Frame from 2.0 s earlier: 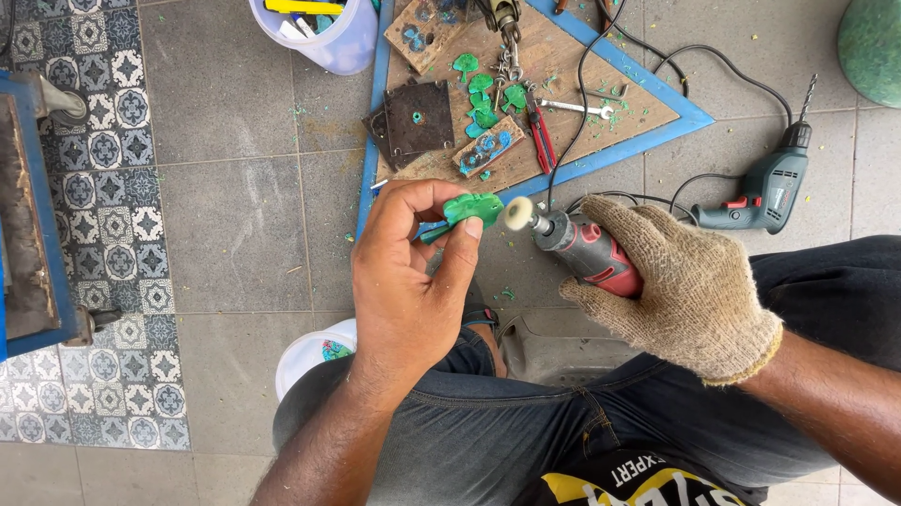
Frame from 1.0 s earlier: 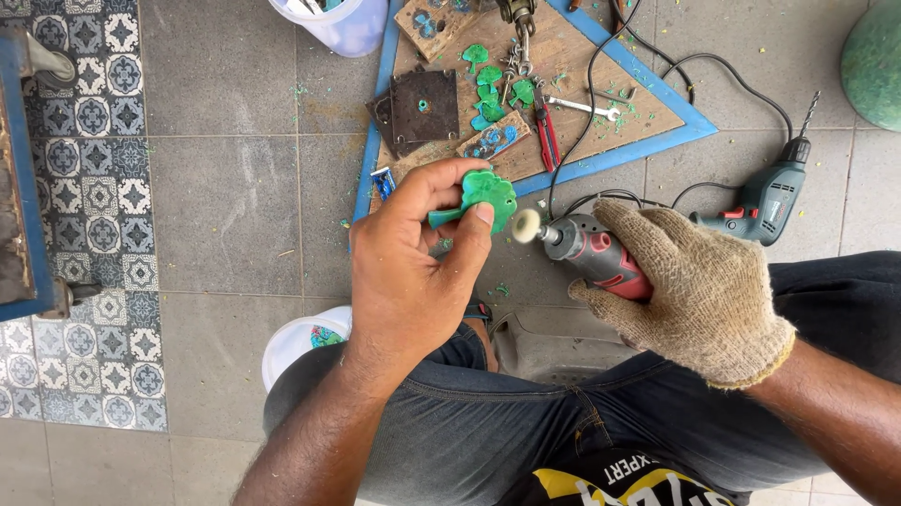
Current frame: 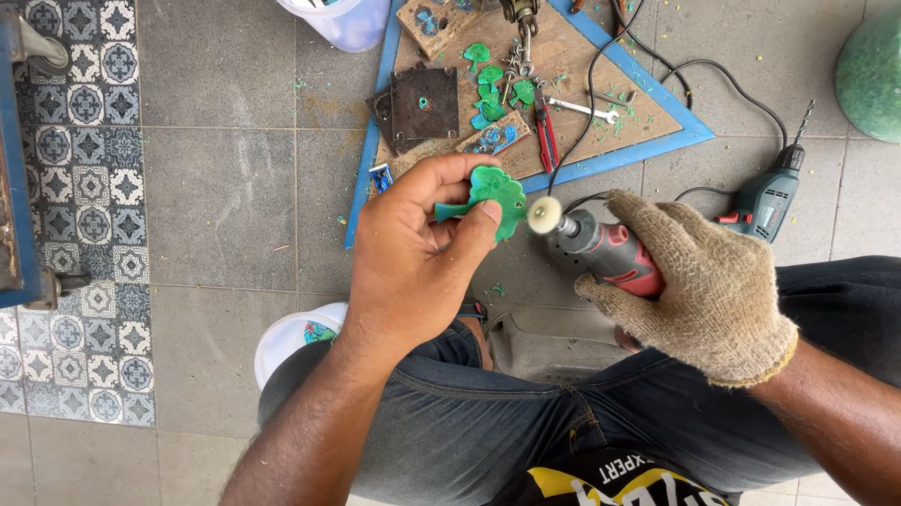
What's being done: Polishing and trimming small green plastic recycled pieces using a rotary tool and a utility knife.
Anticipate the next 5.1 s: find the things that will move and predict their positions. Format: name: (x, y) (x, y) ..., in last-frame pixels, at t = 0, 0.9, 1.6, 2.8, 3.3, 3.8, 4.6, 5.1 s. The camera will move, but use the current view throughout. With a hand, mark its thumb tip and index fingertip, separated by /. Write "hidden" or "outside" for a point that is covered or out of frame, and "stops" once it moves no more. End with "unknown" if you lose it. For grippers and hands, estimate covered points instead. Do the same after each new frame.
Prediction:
green tree-shaped plastic piece: (494, 197) (501, 196) (510, 206) (507, 203) (508, 200) (502, 194) stops
left hand: (493, 207)/(493, 166) (499, 211)/(482, 180) (516, 223)/(478, 216) (513, 219)/(481, 209) (512, 217)/(480, 203) (501, 210)/(474, 190) (499, 200)/(486, 172) (488, 199)/(484, 165)

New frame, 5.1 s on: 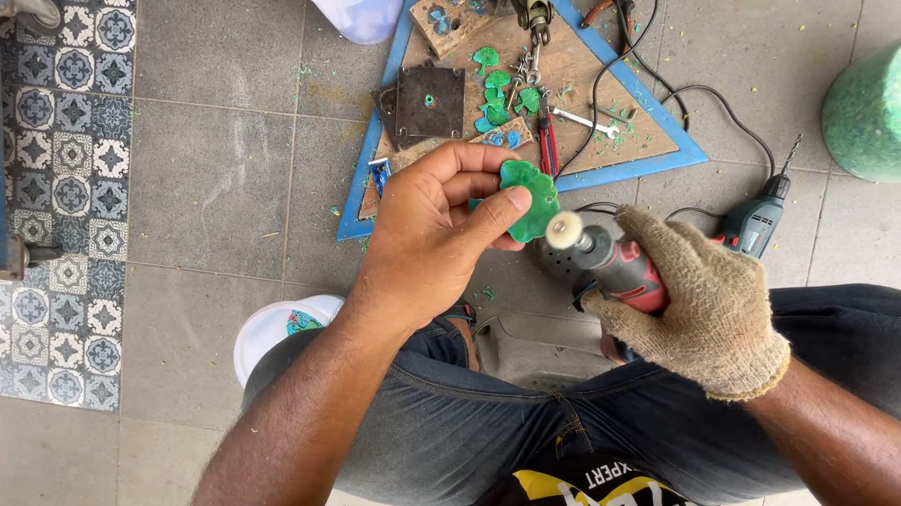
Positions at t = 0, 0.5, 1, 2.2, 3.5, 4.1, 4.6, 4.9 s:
green tree-shaped plastic piece: (528, 197) (540, 212) (540, 212) (525, 198) (539, 208) (544, 208) (544, 204) (513, 188)
red and gray rotary tool: (619, 268) (633, 255) (628, 255) (623, 265) (624, 257) (629, 255) (623, 258) (631, 259)
left hand: (519, 195)/(516, 162) (539, 218)/(556, 185) (537, 218)/(553, 186) (554, 225)/(555, 177) (566, 234)/(563, 183) (571, 247)/(573, 181) (564, 246)/(570, 180) (522, 192)/(555, 183)

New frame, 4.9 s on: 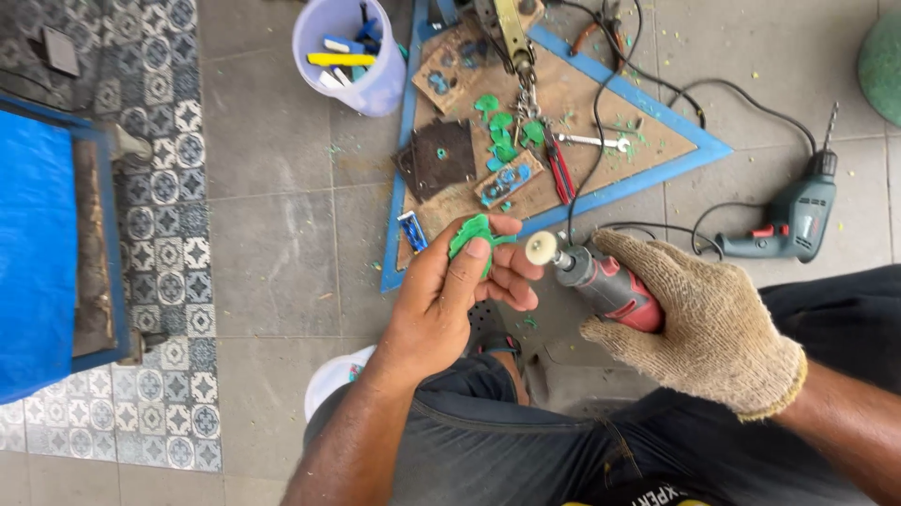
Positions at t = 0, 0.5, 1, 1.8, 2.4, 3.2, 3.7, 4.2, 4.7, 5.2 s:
green tree-shaped plastic piece: (474, 239) (461, 231) (498, 232) (488, 230) (508, 248) (504, 248) (499, 243) (490, 240) stops
left hand: (479, 243)/(516, 227) (487, 239)/(500, 213) (503, 255)/(504, 224) (495, 250)/(489, 220) (512, 265)/(514, 225) (511, 265)/(513, 225) (503, 262)/(504, 223) (495, 254)/(496, 217) (493, 253)/(494, 216) (489, 251)/(489, 210)

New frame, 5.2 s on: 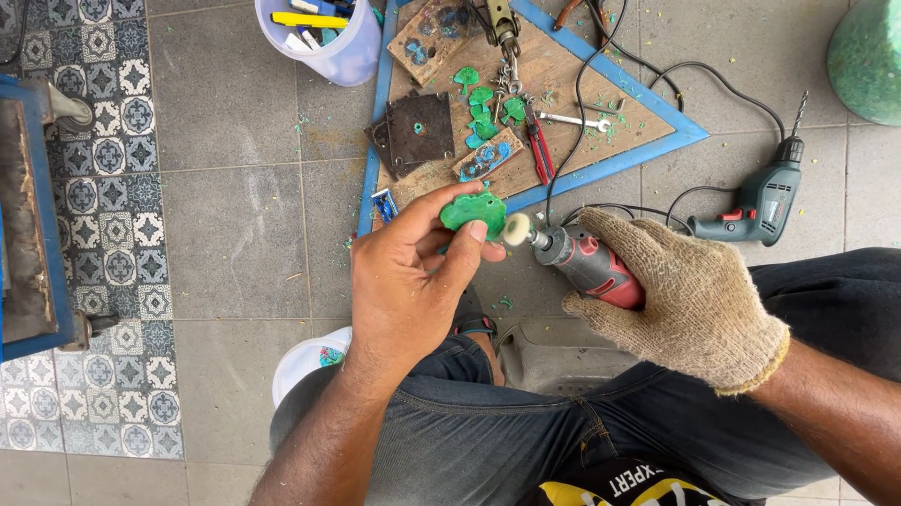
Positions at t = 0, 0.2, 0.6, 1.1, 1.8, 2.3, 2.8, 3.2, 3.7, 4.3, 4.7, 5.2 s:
green tree-shaped plastic piece: (474, 215) (479, 216) (479, 215) (487, 217) (488, 220) (490, 217) (493, 221) (489, 218) (487, 228) stops
left hand: (477, 230)/(476, 186) (482, 231)/(482, 187) (482, 232)/(482, 186) (491, 235)/(490, 197) (490, 240)/(493, 200) (482, 237)/(487, 193) (490, 242)/(494, 199) (484, 238)/(489, 197) (480, 238)/(492, 209) (473, 238)/(491, 192) (473, 239)/(493, 188) (472, 237)/(491, 182)

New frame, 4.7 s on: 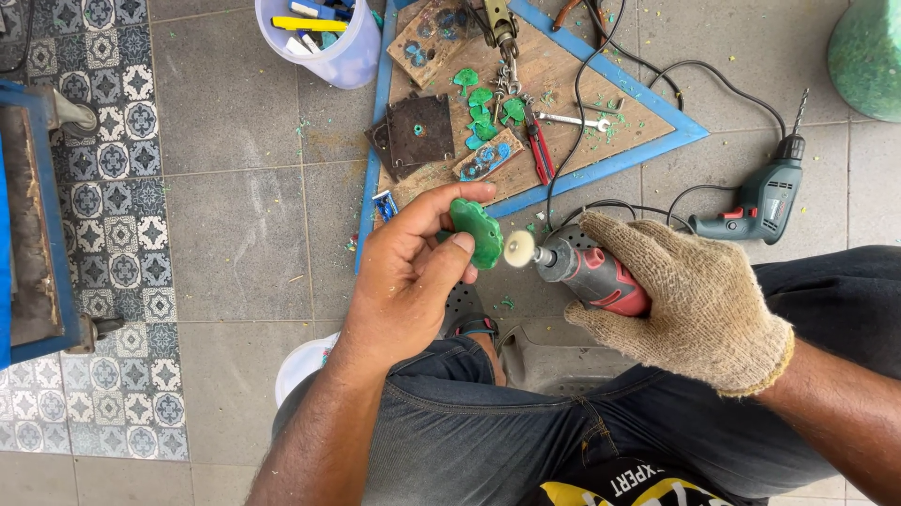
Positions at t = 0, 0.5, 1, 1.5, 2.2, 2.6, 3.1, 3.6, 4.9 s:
green tree-shaped plastic piece: (477, 232) (478, 233) (477, 230) (475, 221) (474, 214) (471, 210) (471, 212) (470, 213) (484, 228)
red and gray rotary tool: (593, 275) (592, 268) (591, 267) (589, 263) (587, 260) (588, 258) (589, 259) (589, 260) (586, 272)
left hand: (469, 241)/(489, 190) (468, 239)/(486, 184) (468, 238)/(486, 185) (469, 231)/(476, 183) (473, 230)/(469, 194) (472, 228)/(465, 197) (473, 230)/(464, 200) (473, 230)/(464, 201) (484, 240)/(475, 219)

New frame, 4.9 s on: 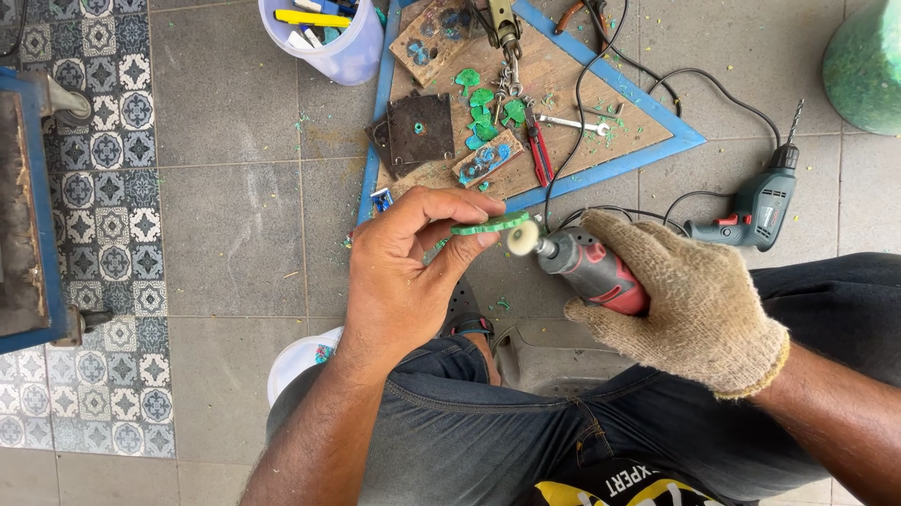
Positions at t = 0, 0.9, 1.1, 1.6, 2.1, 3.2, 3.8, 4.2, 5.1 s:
green tree-shaped plastic piece: (490, 225) (482, 214) (479, 214) (477, 215) (480, 212) (492, 203) (511, 209) (492, 205) (486, 221)
red and gray rotary tool: (590, 271) (595, 265) (588, 265) (593, 262) (594, 261) (583, 259) (575, 260) (581, 252) (596, 274)
left hand: (490, 236)/(482, 215) (483, 232)/(468, 211) (479, 232)/(465, 211) (479, 232)/(466, 208) (482, 228)/(465, 206) (493, 239)/(479, 184) (500, 250)/(494, 195) (494, 242)/(480, 180) (484, 235)/(492, 180)

